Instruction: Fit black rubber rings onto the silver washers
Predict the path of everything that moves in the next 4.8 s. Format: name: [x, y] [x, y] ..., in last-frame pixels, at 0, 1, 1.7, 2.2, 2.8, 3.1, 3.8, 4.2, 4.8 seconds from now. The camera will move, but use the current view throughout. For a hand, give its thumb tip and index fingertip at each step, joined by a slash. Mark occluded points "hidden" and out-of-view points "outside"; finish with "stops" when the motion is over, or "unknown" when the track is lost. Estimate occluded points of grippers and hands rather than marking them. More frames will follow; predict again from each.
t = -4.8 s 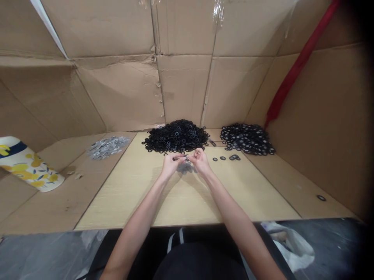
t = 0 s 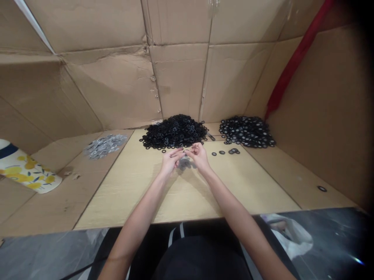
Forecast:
left hand: [185, 154]/[183, 149] [184, 153]/[182, 150] [185, 152]/[181, 150] [184, 152]/[179, 152] [186, 152]/[183, 149] [185, 152]/[182, 149] [187, 154]/[184, 148] [187, 154]/[184, 149] [188, 155]/[178, 154]

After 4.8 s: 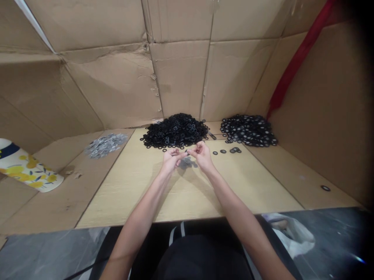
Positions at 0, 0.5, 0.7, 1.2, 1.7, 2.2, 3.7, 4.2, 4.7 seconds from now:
black rubber ring: [187, 152] [185, 153] [186, 154] [188, 154] [184, 151] [187, 152] [200, 144] [202, 151] [219, 152]
silver washer: [187, 152] [185, 154] [186, 154] [188, 154] [184, 151] [187, 152] [200, 144] [202, 151] [219, 152]
left hand: [188, 154]/[178, 153] [186, 152]/[175, 154] [186, 152]/[178, 154] [187, 152]/[179, 152] [183, 150]/[175, 152] [188, 154]/[187, 154] [180, 148]/[183, 152] [174, 158]/[176, 148] [179, 156]/[176, 152]
right hand: [187, 150]/[197, 147] [186, 154]/[193, 150] [186, 154]/[192, 150] [190, 153]/[194, 149] [185, 151]/[190, 147] [187, 151]/[188, 148] [199, 146]/[198, 143] [201, 151]/[200, 148] [187, 160]/[183, 156]

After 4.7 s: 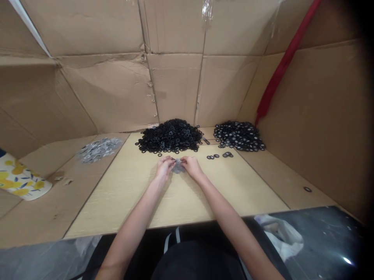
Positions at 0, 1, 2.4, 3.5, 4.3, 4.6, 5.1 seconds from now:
black rubber ring: [174, 161] [177, 159] [179, 159] stops
left hand: [174, 161]/[171, 156] [176, 159]/[175, 156] [185, 163]/[179, 154] [181, 157]/[176, 152] [185, 161]/[179, 156] [182, 159]/[173, 155] [179, 157]/[169, 153]
right hand: [182, 164]/[178, 161] [179, 159]/[179, 158] [180, 158]/[182, 154] [180, 161]/[184, 153] [182, 157]/[188, 154] [181, 156]/[190, 153] [178, 160]/[185, 156]

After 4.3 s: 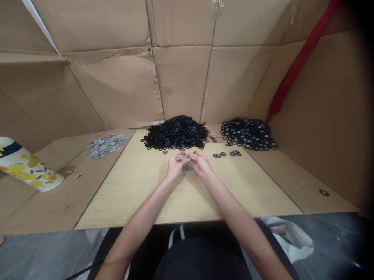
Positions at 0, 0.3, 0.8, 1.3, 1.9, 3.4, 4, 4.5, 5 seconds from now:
left hand: [191, 159]/[184, 153] [188, 157]/[179, 152] [185, 154]/[174, 150] [186, 156]/[182, 152] [190, 159]/[182, 156] [191, 157]/[185, 151] [193, 158]/[184, 152] [187, 155]/[176, 149] [187, 155]/[181, 150]

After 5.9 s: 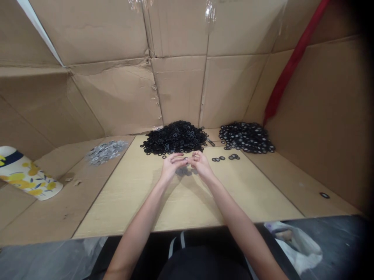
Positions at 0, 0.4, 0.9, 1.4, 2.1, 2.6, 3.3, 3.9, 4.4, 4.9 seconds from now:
right hand: [186, 159]/[193, 156] [185, 160]/[192, 154] [186, 160]/[191, 156] [185, 161]/[192, 155] [184, 162]/[193, 157] [186, 166]/[190, 161] [188, 160]/[193, 155] stops

